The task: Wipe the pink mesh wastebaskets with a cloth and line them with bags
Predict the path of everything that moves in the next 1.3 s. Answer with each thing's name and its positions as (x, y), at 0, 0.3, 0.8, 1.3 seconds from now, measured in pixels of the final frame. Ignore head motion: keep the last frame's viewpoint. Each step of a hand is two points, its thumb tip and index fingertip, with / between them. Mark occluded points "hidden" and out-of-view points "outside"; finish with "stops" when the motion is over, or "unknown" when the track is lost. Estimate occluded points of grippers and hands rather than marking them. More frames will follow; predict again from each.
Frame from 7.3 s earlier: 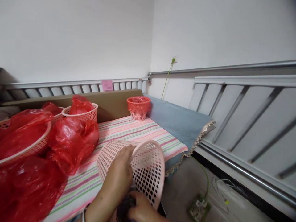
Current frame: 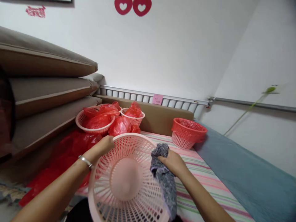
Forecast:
pink mesh wastebasket: (128, 179) (136, 183) (133, 170) hidden
gray speckled cloth: (164, 176) (160, 155) (162, 180) (161, 146)
left hand: (121, 142)/(118, 146) (129, 147)/(130, 147) (129, 141)/(127, 141) unknown
right hand: (160, 156)/(161, 152) (157, 150)/(156, 147) (164, 163)/(164, 161) (160, 145)/(160, 141)

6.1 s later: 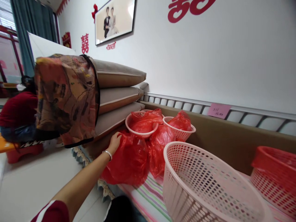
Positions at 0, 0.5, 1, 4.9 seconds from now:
red plastic bag: (128, 159) (132, 172) (148, 202) (202, 169)
left hand: (123, 134)/(123, 135) (143, 148)/(146, 148) outside (160, 150)/(161, 148)

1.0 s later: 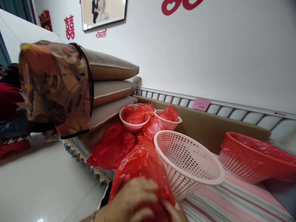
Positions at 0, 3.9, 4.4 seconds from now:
red plastic bag: (141, 176) (184, 149) (189, 150)
left hand: (148, 202)/(156, 194) (151, 137)/(152, 136) (153, 134)/(151, 127)
right hand: (160, 196)/(157, 192) (234, 173)/(235, 169) (240, 175)/(242, 171)

